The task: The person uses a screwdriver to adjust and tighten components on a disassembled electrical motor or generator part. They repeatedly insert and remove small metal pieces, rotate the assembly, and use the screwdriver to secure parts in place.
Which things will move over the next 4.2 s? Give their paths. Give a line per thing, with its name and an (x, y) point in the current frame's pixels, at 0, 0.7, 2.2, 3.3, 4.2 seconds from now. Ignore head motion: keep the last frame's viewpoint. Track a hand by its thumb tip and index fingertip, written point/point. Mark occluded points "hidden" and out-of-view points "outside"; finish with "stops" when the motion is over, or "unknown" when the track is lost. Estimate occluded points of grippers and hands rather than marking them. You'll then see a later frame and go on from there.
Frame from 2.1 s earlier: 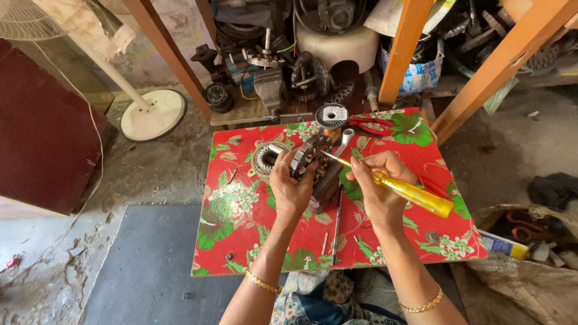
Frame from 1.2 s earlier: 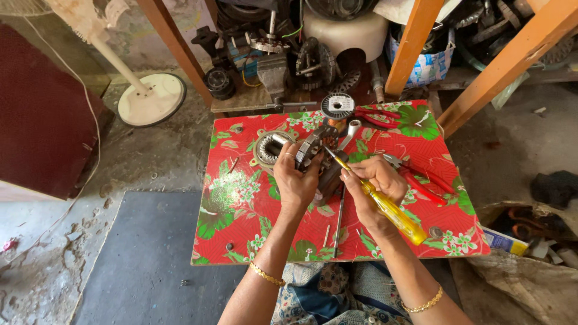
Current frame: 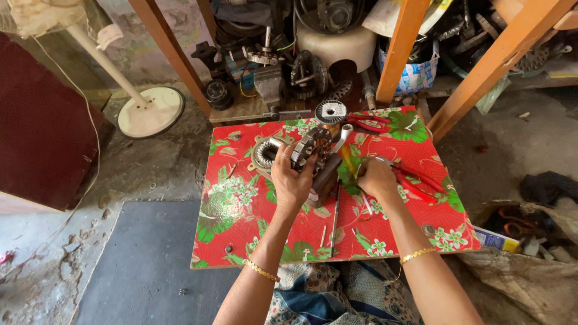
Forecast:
large slotted motor stator: (311, 149) (310, 152) (310, 159) (319, 158) (319, 158)
thin copper wire: hidden hidden (312, 130) (327, 139) (333, 174)
left hand: (315, 155)/(302, 141) (315, 157)/(302, 140) (308, 113)/(313, 118) (302, 142)/(303, 133) (323, 169)/(329, 157)
right hand: (359, 178)/(364, 173) (326, 174)/(327, 164) (313, 163)/(318, 146) (359, 140)/(353, 153) (354, 162)/(348, 177)

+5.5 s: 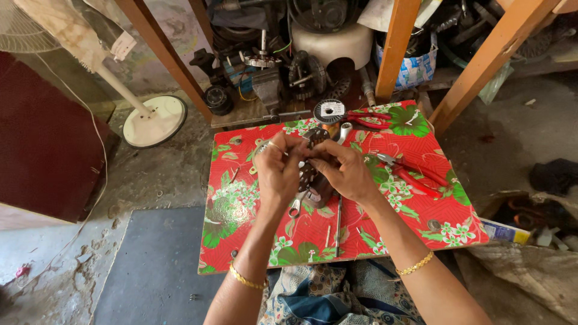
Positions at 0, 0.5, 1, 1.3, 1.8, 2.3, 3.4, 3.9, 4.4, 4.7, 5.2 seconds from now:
large slotted motor stator: (311, 157) (311, 157) (311, 157) (311, 157) (311, 157) (311, 157) (306, 139) (309, 138) (308, 137) (300, 134) (296, 145)
thin copper wire: (305, 153) (304, 138) (302, 143) (306, 142) (316, 135) (328, 145) hidden hidden hidden hidden hidden
left hand: (302, 144)/(303, 145) (293, 122)/(293, 128) (287, 127)/(288, 129) (294, 130)/(294, 130) (302, 135)/(303, 135) (299, 137)/(299, 128) (316, 147)/(304, 146) (315, 148)/(299, 153) stops
right hand: (313, 163)/(312, 158) (315, 160)/(318, 156) (315, 159)/(313, 157) (318, 153)/(313, 153) (353, 134)/(343, 146) (343, 151)/(340, 168) (355, 168)/(352, 177) stops

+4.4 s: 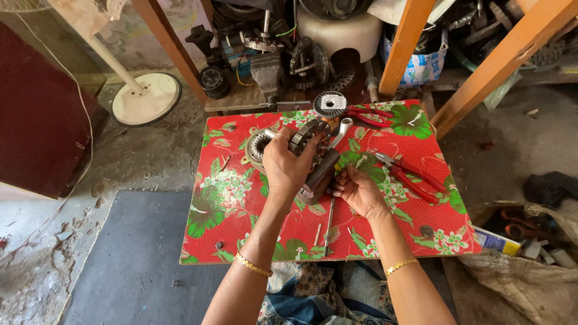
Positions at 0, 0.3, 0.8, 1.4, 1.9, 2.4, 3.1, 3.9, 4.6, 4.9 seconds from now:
large slotted motor stator: (310, 141) (309, 139) (308, 140) (310, 142) (307, 142) (308, 140) (310, 143) (310, 146) (313, 145) (308, 154)
left hand: (317, 138)/(297, 145) (316, 140)/(296, 143) (316, 140)/(294, 143) (316, 141)/(295, 143) (315, 140)/(295, 143) (315, 141)/(295, 142) (308, 139)/(296, 129) (309, 146)/(305, 133) (318, 151)/(313, 151) (314, 148)/(311, 152)
right hand: (352, 166)/(348, 176) (351, 166)/(347, 175) (351, 166)/(347, 175) (346, 147)/(352, 142) (324, 148)/(323, 143) (329, 154)/(327, 148) (328, 156)/(328, 151) (319, 168)/(317, 162) (328, 138)/(330, 138) (315, 156)/(311, 149)

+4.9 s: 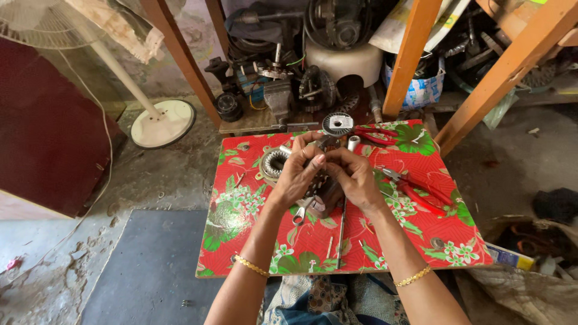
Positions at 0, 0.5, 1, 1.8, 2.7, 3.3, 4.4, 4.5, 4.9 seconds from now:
small ring-shaped stator in metal housing: (275, 164) (275, 164) (275, 164) (275, 164) (280, 161) (281, 159) (279, 165) (279, 164) (262, 165)
left hand: (326, 158)/(323, 163) (313, 132)/(315, 140) (309, 123)/(309, 136) (311, 127)/(310, 139) (290, 175)/(280, 159) (284, 175)/(282, 159) (285, 181)/(279, 170) (281, 178)/(279, 170) (276, 174)/(261, 165)
right hand: (326, 166)/(323, 160) (325, 165)/(324, 159) (326, 163)/(324, 158) (344, 145)/(336, 146) (353, 181)/(354, 183) stops

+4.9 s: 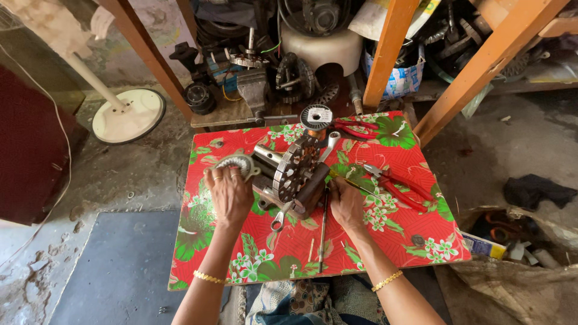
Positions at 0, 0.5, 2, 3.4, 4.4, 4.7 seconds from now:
small ring-shaped stator in metal housing: (233, 170) (229, 193) hidden hidden hidden hidden
left hand: (251, 178)/(233, 169) (245, 204)/(231, 199) (239, 212)/(210, 193) (297, 223)/(279, 209) (293, 209)/(294, 185) (293, 202)/(298, 191)
right hand: (331, 182)/(333, 188) (330, 183)/(333, 188) (328, 190)/(332, 174) (321, 171)/(321, 171) (313, 208)/(308, 201) (314, 193)/(313, 190)

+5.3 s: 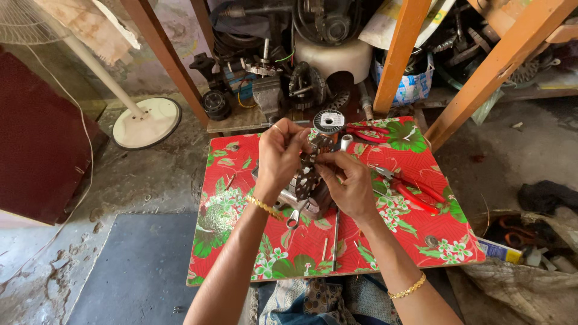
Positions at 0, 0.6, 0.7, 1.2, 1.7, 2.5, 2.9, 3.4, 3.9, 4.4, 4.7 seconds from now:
thin copper wire: (313, 146) (314, 138) (316, 139) (328, 140) (325, 145) hidden hidden hidden hidden hidden hidden
left hand: (306, 130)/(305, 137) (305, 121)/(304, 130) (304, 125)/(303, 133) (310, 137)/(310, 141) (307, 146)/(307, 143) (309, 135)/(306, 141) (308, 143)/(309, 138) stops
right hand: (319, 167)/(318, 159) (320, 170)/(318, 161) (321, 169)/(318, 163) (360, 151)/(350, 158) (367, 142)/(357, 151) (373, 171)/(368, 183) (389, 134)/(381, 143) (366, 171)/(363, 180) (385, 136)/(379, 143) (377, 54)/(372, 59) (407, 130)/(401, 137)

